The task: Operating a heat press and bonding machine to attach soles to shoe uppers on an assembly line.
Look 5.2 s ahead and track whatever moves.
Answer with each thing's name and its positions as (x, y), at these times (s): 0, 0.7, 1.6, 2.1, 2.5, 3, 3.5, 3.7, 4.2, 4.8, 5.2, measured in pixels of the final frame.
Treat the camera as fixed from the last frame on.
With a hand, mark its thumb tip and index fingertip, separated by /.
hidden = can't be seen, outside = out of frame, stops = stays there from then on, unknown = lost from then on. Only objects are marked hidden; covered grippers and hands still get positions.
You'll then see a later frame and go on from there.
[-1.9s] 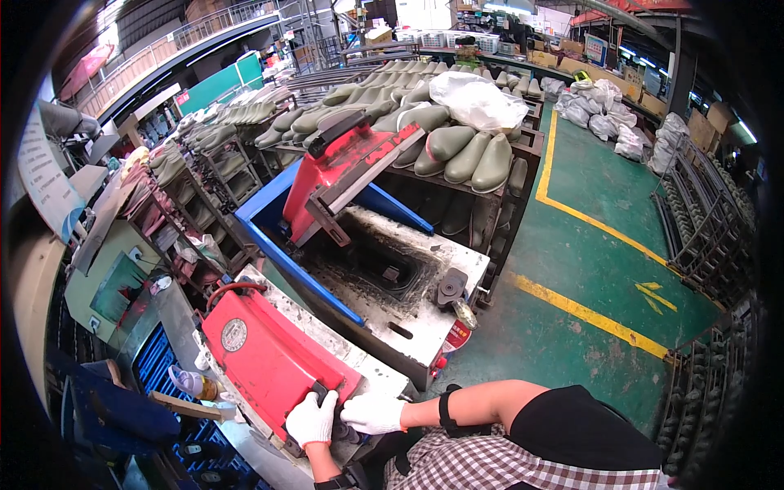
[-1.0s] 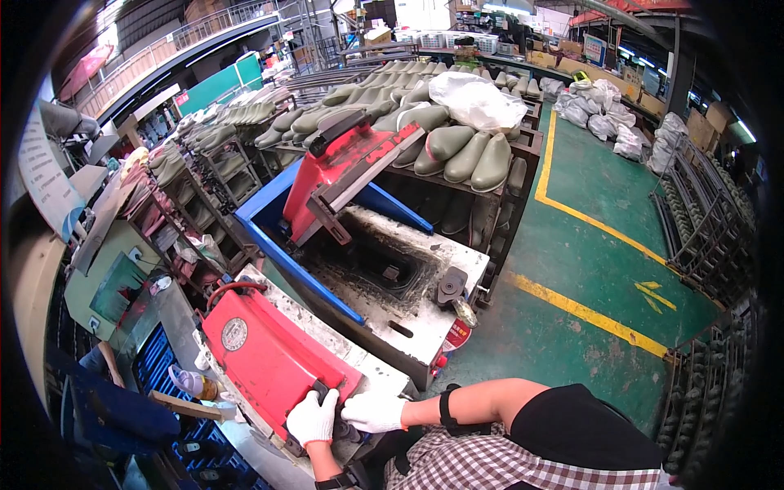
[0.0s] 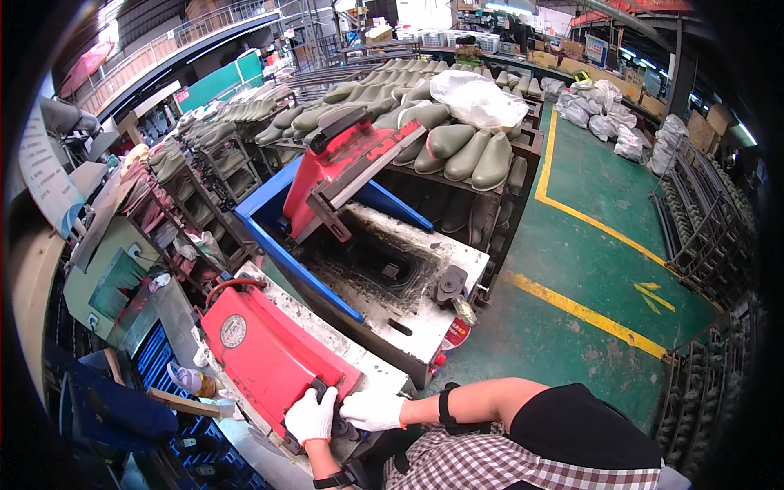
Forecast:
red press lid: (272, 354) (272, 354) (272, 355) (272, 355) (271, 353) (269, 354) (241, 343) (227, 342) (213, 356) stops
cam lock lever with taped handle: (345, 429) (346, 428) (346, 428) (347, 426) (350, 424) (349, 438) (358, 448) stops
black shoe on green last: hidden hidden hidden hidden hidden hidden (291, 388) (283, 389) (303, 430) outside outside
left hand: (334, 389)/(317, 399) (334, 389)/(318, 400) (333, 389)/(318, 399) (333, 389)/(318, 398) (333, 388)/(317, 397) (325, 389)/(310, 395) (237, 355)/(203, 322) (216, 359)/(178, 331) (300, 466)/(303, 448) outside outside
right hand: (351, 420)/(349, 414) (351, 419)/(349, 413) (351, 420)/(349, 413) (347, 411)/(354, 406) (349, 427)/(369, 428) (363, 475)/(378, 469) (298, 381)/(295, 347) (289, 397)/(272, 357) (303, 430)/(289, 412) (346, 436)/(330, 435) (346, 435)/(331, 435)

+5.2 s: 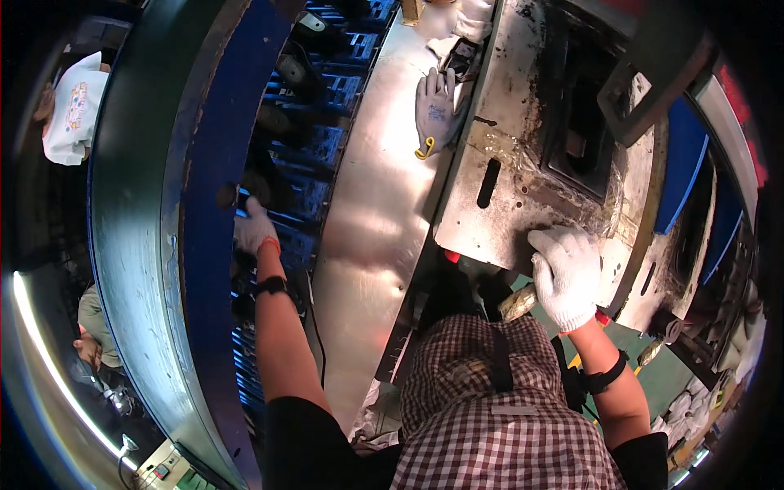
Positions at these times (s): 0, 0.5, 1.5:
black shoe on green last: hidden (245, 254) (574, 187)
left hand: (251, 201)/(222, 219) (227, 253)/(240, 246) (507, 262)/(485, 182)
right hand: (539, 258)/(536, 238) (540, 259)/(537, 239) (599, 202)/(597, 145)

